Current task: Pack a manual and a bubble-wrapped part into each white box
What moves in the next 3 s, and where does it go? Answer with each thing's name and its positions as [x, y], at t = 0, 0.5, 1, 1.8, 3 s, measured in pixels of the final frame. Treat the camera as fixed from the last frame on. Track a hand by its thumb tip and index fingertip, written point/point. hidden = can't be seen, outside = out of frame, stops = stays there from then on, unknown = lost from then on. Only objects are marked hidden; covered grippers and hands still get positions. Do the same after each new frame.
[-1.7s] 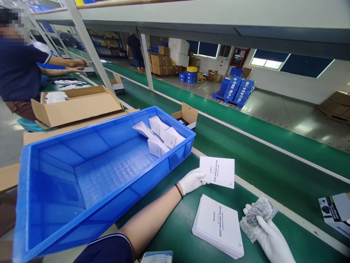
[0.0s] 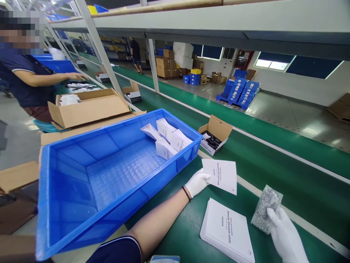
white printed manual: [220, 175] [213, 174] [219, 168] [242, 154] [267, 173]
bubble-wrapped part: [266, 209] [227, 135] [220, 145] hidden hidden
left hand: [212, 178]/[216, 167] [208, 175]/[212, 166] [210, 174]/[212, 164] [207, 166]/[211, 163] [209, 167]/[213, 165]
right hand: [264, 206]/[268, 203] [233, 137]/[231, 130] [225, 146]/[224, 145] [231, 157]/[237, 151] [230, 251]/[222, 216]

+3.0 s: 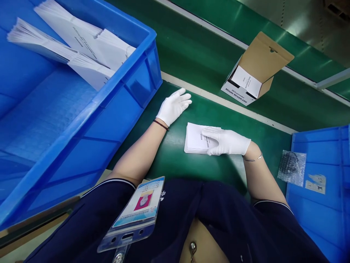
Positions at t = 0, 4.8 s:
bubble-wrapped part: [292, 167] [241, 123]
right hand: [207, 152]/[200, 134] [239, 122]/[235, 118]

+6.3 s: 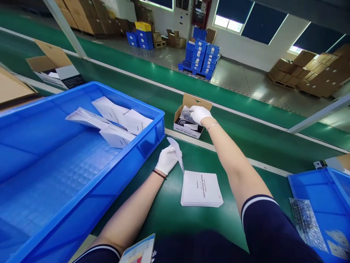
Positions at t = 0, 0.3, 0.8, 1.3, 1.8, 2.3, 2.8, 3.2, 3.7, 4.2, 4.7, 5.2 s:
white printed manual: [177, 152] [176, 150] [190, 144] [211, 133] [222, 137] [226, 153] stops
bubble-wrapped part: [188, 115] [190, 122] [203, 129] hidden hidden hidden hidden hidden hidden hidden hidden hidden
left hand: [175, 149]/[174, 147] [176, 149]/[176, 145] [182, 147]/[183, 139] [181, 146]/[185, 143] [181, 147]/[185, 143] [181, 146]/[185, 143] [180, 146]/[185, 142] [180, 146]/[186, 143] [181, 146]/[187, 143] [182, 146]/[186, 143] [198, 197]/[207, 180] [200, 198]/[207, 182]
right hand: [191, 114]/[189, 113] [192, 122]/[193, 119] [185, 158]/[181, 147] [202, 138]/[205, 129] [209, 141]/[211, 132] [207, 168]/[208, 149] [205, 198]/[199, 184] [209, 205]/[200, 192] [212, 197]/[203, 185] [213, 199]/[204, 184] [225, 192]/[224, 191] [219, 199]/[221, 201]

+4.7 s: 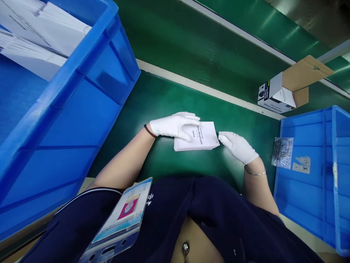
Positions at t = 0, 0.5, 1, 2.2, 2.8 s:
white printed manual: [197, 135] [198, 135] [225, 103] [189, 102] [181, 98]
bubble-wrapped part: [283, 152] [283, 152] [283, 152] [236, 92] [167, 41]
left hand: [191, 142]/[200, 125] [192, 142]/[200, 128] [169, 83]/[188, 92] [180, 97]/[183, 91] [167, 90]/[174, 81]
right hand: [219, 136]/[217, 135] [212, 142]/[213, 144] [245, 117]/[235, 116] [239, 96]/[236, 90] [171, 36]/[173, 32]

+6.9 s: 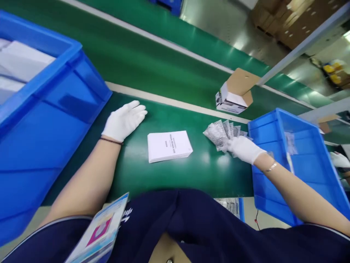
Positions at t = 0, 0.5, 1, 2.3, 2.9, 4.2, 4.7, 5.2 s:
white printed manual: [170, 145] [171, 145] [170, 144] [147, 104] [146, 103] [143, 101] [148, 100] [145, 100]
bunch of bubble-wrapped parts: [227, 135] [234, 139] stops
bubble-wrapped part: hidden hidden hidden [210, 125] [202, 126] stops
left hand: [129, 103]/[139, 103] [142, 109]/[148, 107] [144, 109]/[150, 107] [126, 99]/[142, 99] [144, 107]/[144, 96] [143, 107]/[144, 102] [146, 110]/[146, 102] [143, 108]/[143, 101]
right hand: [229, 150]/[226, 148] [182, 162]/[172, 139] [185, 156]/[176, 141] [209, 119]/[208, 113] [200, 121]/[199, 121] [197, 124]/[196, 123] [196, 125]/[197, 125] [200, 122]/[197, 121]

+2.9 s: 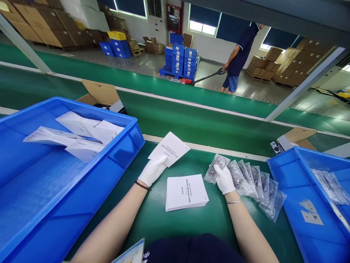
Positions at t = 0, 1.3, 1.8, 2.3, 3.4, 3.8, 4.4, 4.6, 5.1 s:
white printed manual: [169, 150] [167, 150] [170, 148] [168, 148] [170, 149] [164, 144] [184, 128] stops
bubble-wrapped part: [217, 168] [214, 169] [213, 170] [214, 168] [161, 124] [170, 125] hidden hidden hidden
left hand: [167, 155]/[168, 145] [167, 154]/[167, 149] [169, 156]/[168, 149] [166, 155]/[166, 148] [161, 150]/[165, 146] [158, 149]/[159, 142] [159, 150]/[162, 145] stops
right hand: [214, 164]/[214, 162] [212, 166]/[211, 164] [211, 167]/[212, 166] [214, 164]/[212, 162] [159, 126]/[162, 125] [167, 156]/[160, 147] [178, 135]/[181, 124] [180, 176]/[177, 155] [188, 209]/[182, 183]

